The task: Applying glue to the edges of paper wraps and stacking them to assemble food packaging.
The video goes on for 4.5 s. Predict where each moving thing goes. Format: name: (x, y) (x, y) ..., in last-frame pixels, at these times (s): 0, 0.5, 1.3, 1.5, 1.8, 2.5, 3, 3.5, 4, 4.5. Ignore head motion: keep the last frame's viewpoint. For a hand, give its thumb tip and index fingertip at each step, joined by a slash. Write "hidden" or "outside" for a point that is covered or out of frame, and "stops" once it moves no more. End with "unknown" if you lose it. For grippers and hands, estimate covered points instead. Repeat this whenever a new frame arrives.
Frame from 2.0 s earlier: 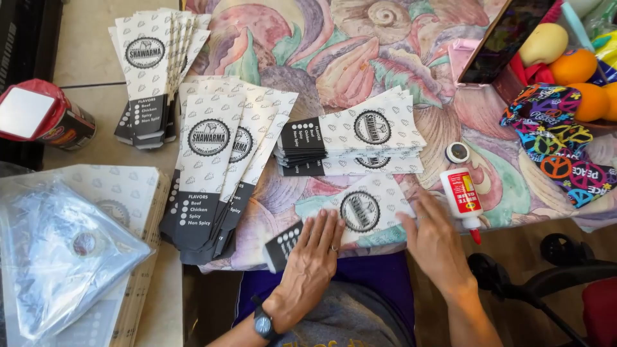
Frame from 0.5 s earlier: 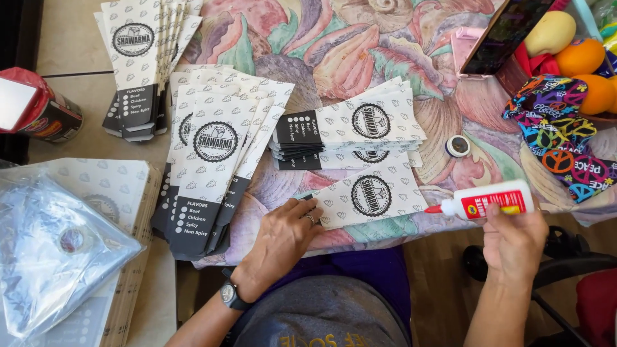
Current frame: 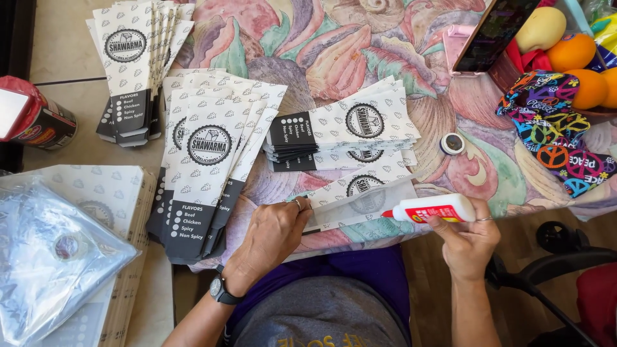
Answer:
white glue bottle with red nozzle: (432, 210) (469, 204) (321, 230) (343, 222) (461, 194) stops
black and white shawarma paper wrap: (352, 200) (349, 200) (347, 192) (347, 192) (347, 201) (348, 200) (347, 203) (349, 202) (347, 122) (347, 129)
black and white shawarma paper wrap: (204, 169) (204, 169) (204, 169) (204, 169) (204, 169) (204, 169) (204, 169) (204, 169) (257, 176) (354, 190)
left hand: (308, 213)/(300, 216) (306, 209)/(301, 211) (302, 201)/(300, 207) (302, 208)/(302, 210) (320, 235)/(317, 227) (315, 241)/(321, 225) (302, 249)/(314, 230) (345, 248)/(344, 217) (226, 191)/(220, 174) (307, 213)/(302, 196)
right hand: (426, 217)/(454, 204) (469, 208)/(496, 203) (316, 242)/(331, 219) (345, 234)/(361, 212) (467, 188)/(489, 174) (392, 214)/(390, 216) (346, 211)/(352, 170) (411, 202)/(407, 163) (374, 151)/(372, 127) (385, 214)/(370, 206)

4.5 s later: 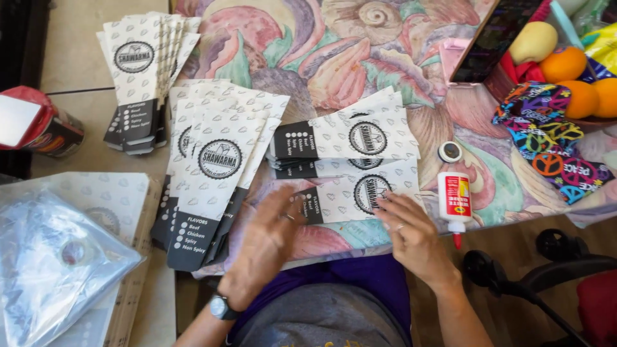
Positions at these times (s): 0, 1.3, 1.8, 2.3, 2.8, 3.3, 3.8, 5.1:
white glue bottle with red nozzle: (455, 200) (430, 213) (460, 210) (355, 225) (413, 204) (443, 197) stops
black and white shawarma paper wrap: (354, 198) (350, 198) (350, 196) (348, 192) (345, 203) (344, 204) (342, 202) (337, 142)
black and white shawarma paper wrap: (212, 180) (212, 180) (212, 180) (212, 180) (212, 180) (212, 180) (212, 180) (241, 167)
left hand: (307, 220)/(303, 203) (308, 203)/(301, 212) (308, 202)/(301, 208) (310, 198)/(301, 205) (320, 222)/(316, 211) (319, 239)/(330, 218) (319, 253)/(316, 216) (190, 189)/(188, 184)
right hand: (384, 221)/(369, 213) (428, 218)/(453, 201) (462, 214)/(487, 213) (359, 233)/(376, 216) (422, 209)/(450, 185) (412, 207)/(411, 193) (383, 244)/(407, 197) (387, 162)/(385, 151)

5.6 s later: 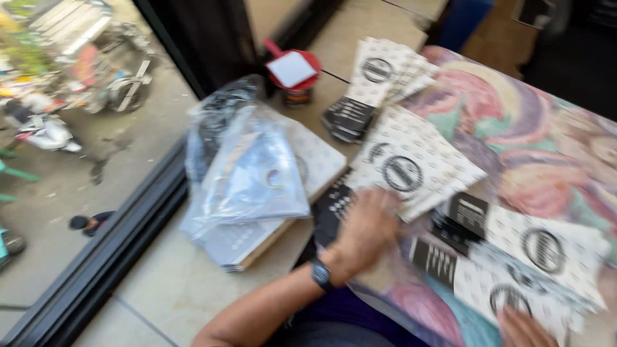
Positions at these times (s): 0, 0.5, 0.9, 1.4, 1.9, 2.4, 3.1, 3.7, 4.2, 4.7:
white glue bottle with red nozzle: outside outside outside outside outside outside (474, 329) outside stops
black and white shawarma paper wrap: (487, 289) (459, 278) (459, 283) (467, 298) (467, 298) (468, 298) (469, 292) (467, 299) (468, 298) outside
left hand: (388, 222)/(397, 200) (445, 307)/(448, 297) (431, 298)/(433, 284) (431, 295)/(435, 297) (415, 277)/(418, 292) (440, 281)/(422, 287) (443, 282)/(421, 282) (441, 329)/(460, 305) (437, 326)/(457, 304) (429, 339)/(417, 342)

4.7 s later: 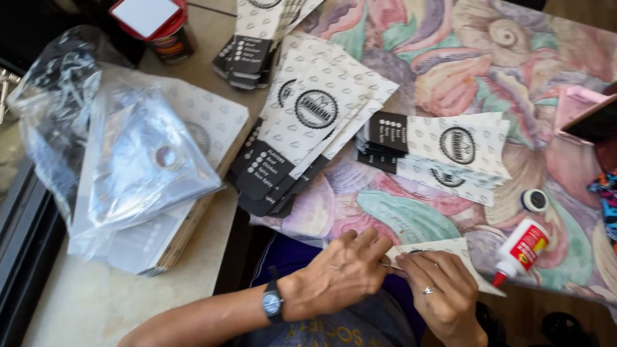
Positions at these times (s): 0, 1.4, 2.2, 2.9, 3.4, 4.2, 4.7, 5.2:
white glue bottle with red nozzle: (521, 250) (522, 257) (538, 261) (410, 244) (471, 232) (528, 244) stops
black and white shawarma paper wrap: (410, 256) (439, 139) stops
black and white shawarma paper wrap: (301, 127) (403, 215) (407, 214) (409, 211) (406, 210) (390, 242) (409, 284) (408, 285)
left hand: (379, 261)/(369, 267) (389, 239)/(378, 224) (379, 214)/(364, 223) (376, 201)/(365, 208) (378, 216)/(372, 214) (349, 248)/(352, 266) (388, 259)/(380, 256) (386, 254)/(374, 257)
right hand: (402, 261)/(401, 259) (522, 252)/(531, 250) (538, 263)/(569, 266) (414, 250)/(431, 240) (482, 243)/(504, 231) (379, 263)/(391, 253) (426, 262)/(434, 262) (425, 257)/(431, 263)

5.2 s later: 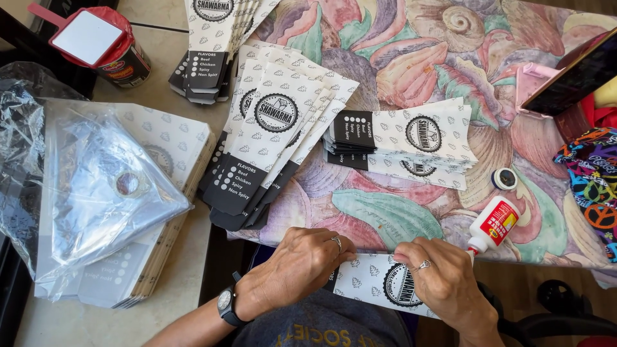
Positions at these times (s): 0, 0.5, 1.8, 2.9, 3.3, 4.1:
black and white shawarma paper wrap: (381, 280) (384, 215) (365, 214) (364, 216) (366, 214) (372, 208)
left hand: (354, 253)/(345, 257) (341, 217)/(346, 215) (358, 236)/(351, 228) (306, 213)/(289, 215) (362, 243)/(372, 205) (263, 152)/(264, 116)
right hand: (395, 251)/(400, 255) (420, 231)/(416, 230) (402, 220)/(427, 185) (375, 237)/(403, 195) (411, 205)/(428, 180) (384, 241)/(386, 224)

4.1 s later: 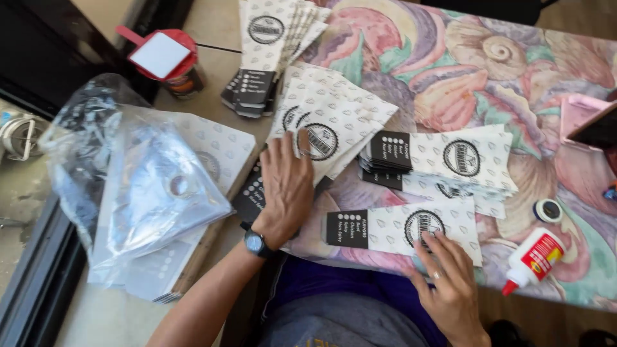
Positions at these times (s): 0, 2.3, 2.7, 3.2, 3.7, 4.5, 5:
white glue bottle with red nozzle: (534, 258) (534, 258) (534, 258) (542, 267) (539, 273) (415, 253) (452, 248)
black and white shawarma paper wrap: (403, 229) (428, 162) stops
black and white shawarma paper wrap: (302, 156) (411, 211) (407, 215) (407, 225) stops
left hand: (300, 166)/(304, 132) (381, 218)/(388, 195) (398, 242)/(394, 211) (394, 240)/(385, 234) (386, 229)/(375, 230) (384, 215)/(379, 218) (389, 225)/(382, 223)
right hand: (416, 264)/(419, 246) (414, 343)/(416, 330) (543, 266)/(564, 261) (552, 270)/(571, 276) (541, 270)/(581, 272) (415, 261)/(434, 245) (469, 258)/(499, 237)

